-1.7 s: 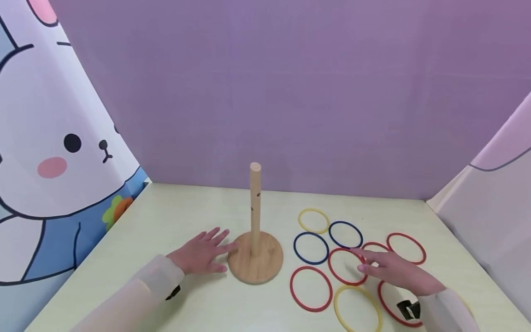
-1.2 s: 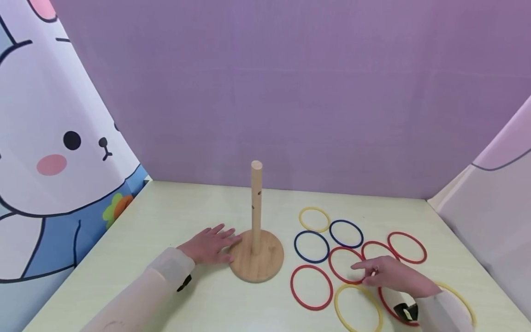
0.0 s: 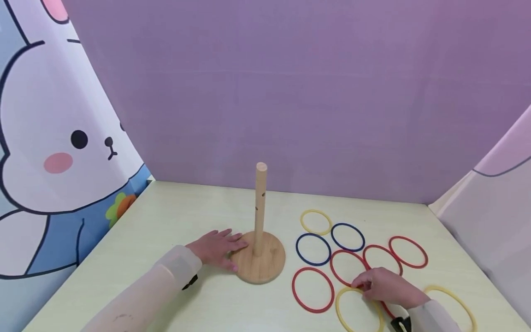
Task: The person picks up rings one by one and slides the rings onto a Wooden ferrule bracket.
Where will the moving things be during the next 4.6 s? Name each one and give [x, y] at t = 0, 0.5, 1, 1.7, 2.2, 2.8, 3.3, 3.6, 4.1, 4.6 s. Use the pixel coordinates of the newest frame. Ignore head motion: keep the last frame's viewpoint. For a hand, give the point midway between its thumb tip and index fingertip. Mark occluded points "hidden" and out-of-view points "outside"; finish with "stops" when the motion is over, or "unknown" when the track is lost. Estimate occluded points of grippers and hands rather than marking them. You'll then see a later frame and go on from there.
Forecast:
yellow plastic ring: [359, 312] [358, 311] [354, 309] [346, 293] [345, 277] [345, 256] [339, 230] [333, 222] [323, 206] [313, 190]
right hand: [356, 295] [358, 295] [358, 294] [351, 280] [351, 262] [354, 244] [352, 221] [347, 212] [337, 197] [328, 180]

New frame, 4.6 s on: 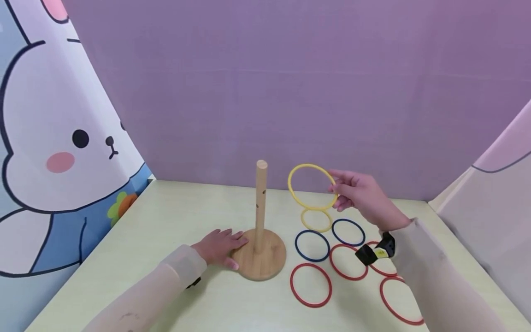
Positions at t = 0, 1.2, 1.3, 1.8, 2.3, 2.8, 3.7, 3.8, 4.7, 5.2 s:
yellow plastic ring: [313, 187] [278, 173] [274, 174] [264, 178] [261, 184] [263, 190] [259, 210] [258, 213] [256, 242] [257, 252]
right hand: [328, 178] [297, 169] [292, 169] [282, 171] [280, 177] [280, 183] [275, 204] [275, 209] [271, 235] [270, 245]

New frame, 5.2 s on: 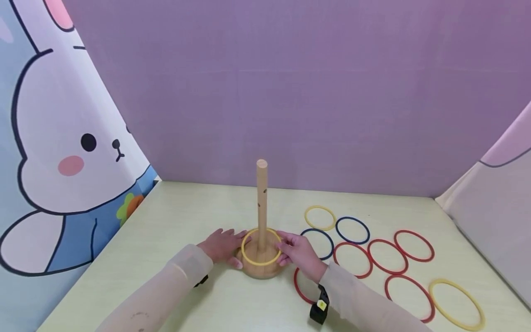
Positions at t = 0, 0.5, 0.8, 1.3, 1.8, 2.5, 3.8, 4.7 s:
right hand: [275, 239] [277, 243] [278, 244] [279, 245] [280, 243] [279, 242] [286, 249] [313, 266]

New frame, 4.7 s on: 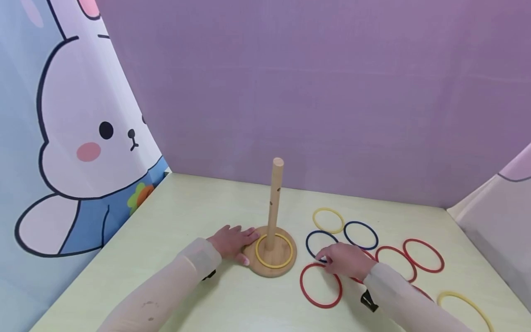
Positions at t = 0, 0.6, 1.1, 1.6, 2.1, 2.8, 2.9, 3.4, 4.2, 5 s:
red plastic ring: [321, 285] [321, 285] [321, 285] [321, 285] [322, 284] [321, 284] [321, 284] [322, 282] [325, 270] [330, 246]
right hand: [319, 268] [325, 273] [326, 273] [328, 272] [328, 273] [327, 274] [328, 274] [328, 273] [332, 262] [339, 238]

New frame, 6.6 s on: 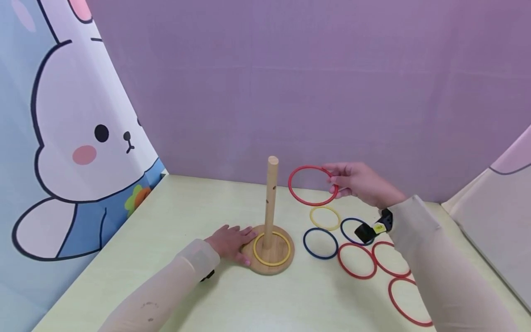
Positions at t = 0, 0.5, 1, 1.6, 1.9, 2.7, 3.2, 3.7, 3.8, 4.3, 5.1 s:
red plastic ring: [314, 185] [311, 169] [301, 161] [287, 160] [279, 164] [274, 177] [272, 193] [271, 204] [271, 205] [272, 212] [275, 228]
right hand: [324, 174] [325, 159] [316, 151] [302, 151] [294, 154] [288, 167] [285, 182] [283, 193] [283, 195] [285, 202] [288, 220]

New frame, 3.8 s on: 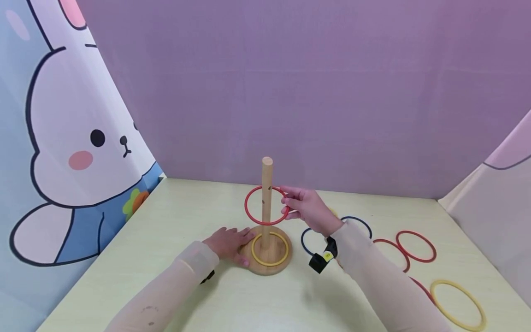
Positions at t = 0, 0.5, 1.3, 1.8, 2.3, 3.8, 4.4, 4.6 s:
red plastic ring: [267, 205] [269, 212] [272, 227] [274, 237] [273, 241] [272, 248] [268, 250] [267, 250]
right hand: [279, 194] [282, 202] [285, 219] [286, 228] [284, 231] [280, 236] [277, 238] [277, 240]

